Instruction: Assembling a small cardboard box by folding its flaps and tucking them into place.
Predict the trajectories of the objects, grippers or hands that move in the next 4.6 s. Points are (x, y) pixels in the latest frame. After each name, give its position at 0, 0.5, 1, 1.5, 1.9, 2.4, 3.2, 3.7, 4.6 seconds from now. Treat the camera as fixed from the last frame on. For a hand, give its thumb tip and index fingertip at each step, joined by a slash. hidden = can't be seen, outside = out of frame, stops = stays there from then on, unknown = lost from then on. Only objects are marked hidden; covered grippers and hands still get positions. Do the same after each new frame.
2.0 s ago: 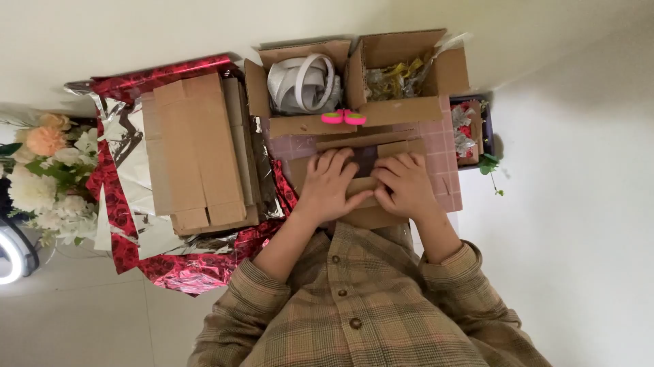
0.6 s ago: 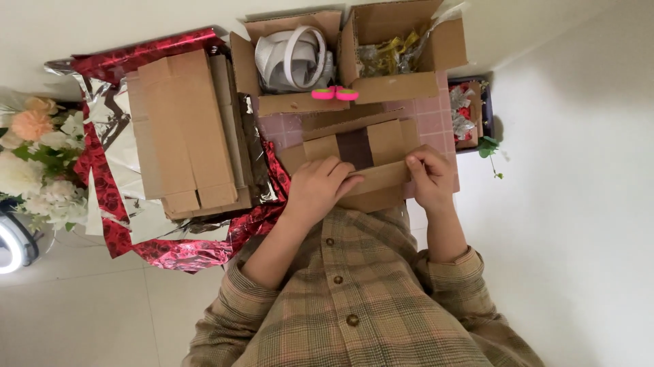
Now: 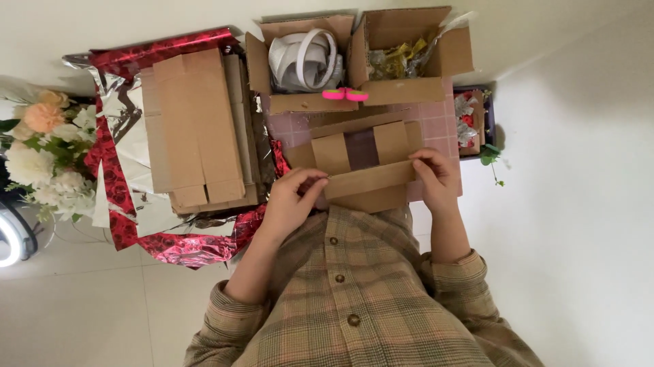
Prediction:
small brown cardboard box: (363, 161) (359, 163) (357, 160) (352, 150) (346, 150) (349, 152) (349, 153) (355, 156) (363, 159)
left hand: (325, 182)/(326, 177) (321, 183)/(318, 184) (308, 141)/(306, 124) (312, 133)/(312, 130) (310, 136)/(313, 134) (310, 139)/(313, 133) (309, 138)/(311, 130) (314, 141)/(310, 126) (361, 133)/(362, 129)
right hand: (416, 159)/(412, 157) (410, 168)/(410, 165) (406, 161)/(413, 150) (328, 128)/(321, 121) (322, 128)/(319, 128) (322, 131)/(318, 126) (323, 133)/(318, 129) (403, 120)/(405, 107) (406, 129)/(408, 124)

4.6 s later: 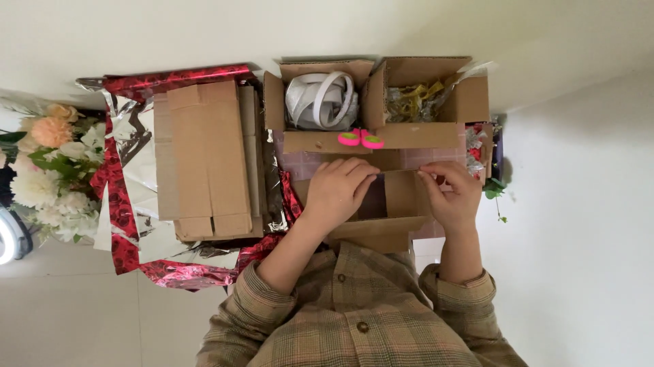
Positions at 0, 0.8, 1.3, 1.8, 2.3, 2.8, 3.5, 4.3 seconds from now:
left hand: (374, 177)/(375, 172) (373, 177)/(374, 176) (372, 179)/(373, 179) (373, 174)/(374, 174) (373, 180)/(373, 179) (366, 210)/(372, 199) (367, 210)/(372, 203) (364, 207)/(372, 193)
right hand: (419, 173)/(421, 170) (414, 173)/(415, 169) (408, 180)/(409, 169) (409, 173)/(413, 159) (387, 213)/(422, 167) (387, 209)/(414, 169) (385, 202)/(400, 179) (410, 190)/(420, 163)

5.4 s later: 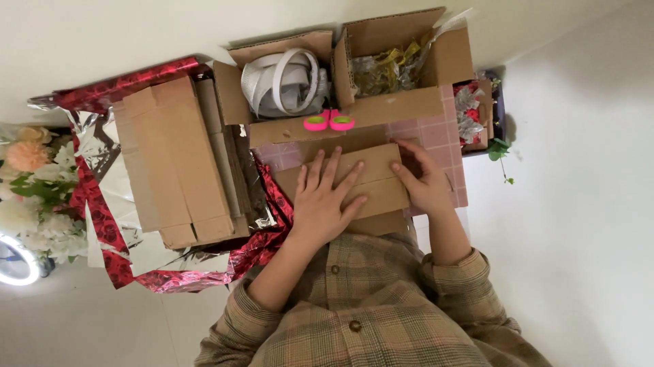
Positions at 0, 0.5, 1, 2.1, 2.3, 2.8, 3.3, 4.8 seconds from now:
small brown cardboard box: (357, 182) (356, 183) (357, 183) (355, 187) (355, 186) (354, 187) (352, 191) (342, 196)
left hand: (366, 198)/(361, 163) (365, 198)/(342, 153) (365, 199)/(357, 162) (309, 188)/(297, 167) (309, 194)/(300, 181) (309, 197)/(305, 189) (308, 199)/(314, 207) (297, 185)/(299, 185)
right hand: (392, 165)/(396, 141) (383, 160)/(392, 138) (387, 154)/(393, 141) (388, 154)/(393, 140) (388, 154)/(392, 142) (390, 156)/(393, 143) (388, 159)/(395, 139) (318, 181)/(311, 172)

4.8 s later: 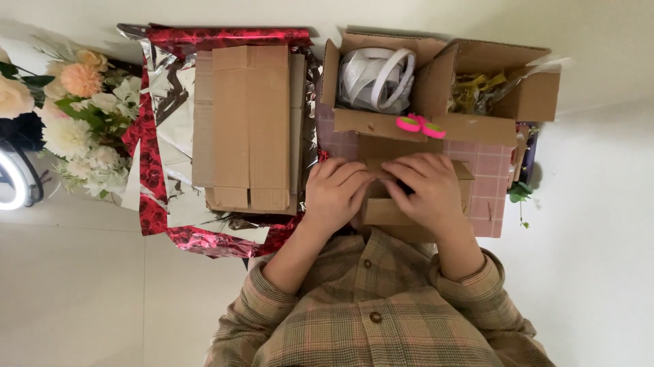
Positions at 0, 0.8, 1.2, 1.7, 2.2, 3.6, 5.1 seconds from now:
left hand: (369, 176)/(371, 177) (365, 174)/(369, 166) (366, 174)/(371, 169) (366, 173)/(369, 170) (367, 175)/(371, 170) (382, 174)/(385, 171) (407, 172)/(409, 173)
right hand: (387, 177)/(385, 167) (383, 174)/(379, 168) (382, 174)/(379, 171) (377, 175)/(374, 172) (396, 175)/(394, 163) (398, 173)/(395, 170) (434, 176)/(432, 169)

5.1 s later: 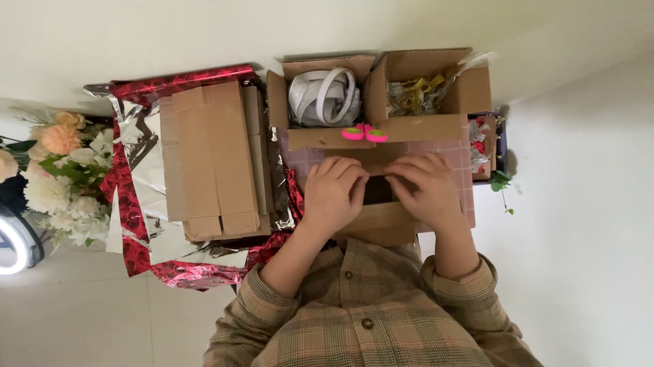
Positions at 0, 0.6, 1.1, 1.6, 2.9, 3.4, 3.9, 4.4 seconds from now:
left hand: (363, 177)/(365, 177) (377, 172)/(379, 170) (379, 189)/(375, 182) (379, 193)/(372, 184) (378, 195)/(372, 186) (364, 190)/(372, 183) (335, 197)/(344, 169) (331, 203)/(330, 189)
right hand: (390, 176)/(387, 170) (391, 172)/(389, 167) (423, 179)/(422, 172) (420, 181)/(420, 177) (405, 197)/(416, 180) (390, 200)/(398, 170) (343, 226)/(353, 176) (338, 238)/(348, 179)

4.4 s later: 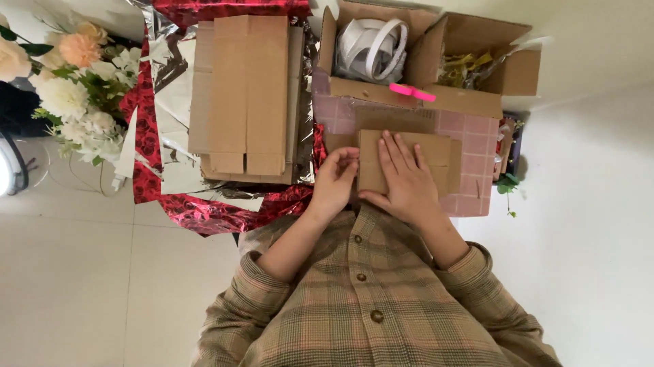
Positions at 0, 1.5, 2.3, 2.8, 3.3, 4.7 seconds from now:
left hand: (355, 165)/(357, 150) (364, 179)/(357, 148) (365, 177)/(359, 150) (368, 177)/(360, 145) (430, 174)/(437, 144) (429, 167)/(426, 122)
right hand: (358, 198)/(380, 141) (429, 174)/(454, 146) (444, 165)/(451, 150) (444, 165)/(451, 146) (445, 168)/(448, 146) (438, 163)/(447, 142)

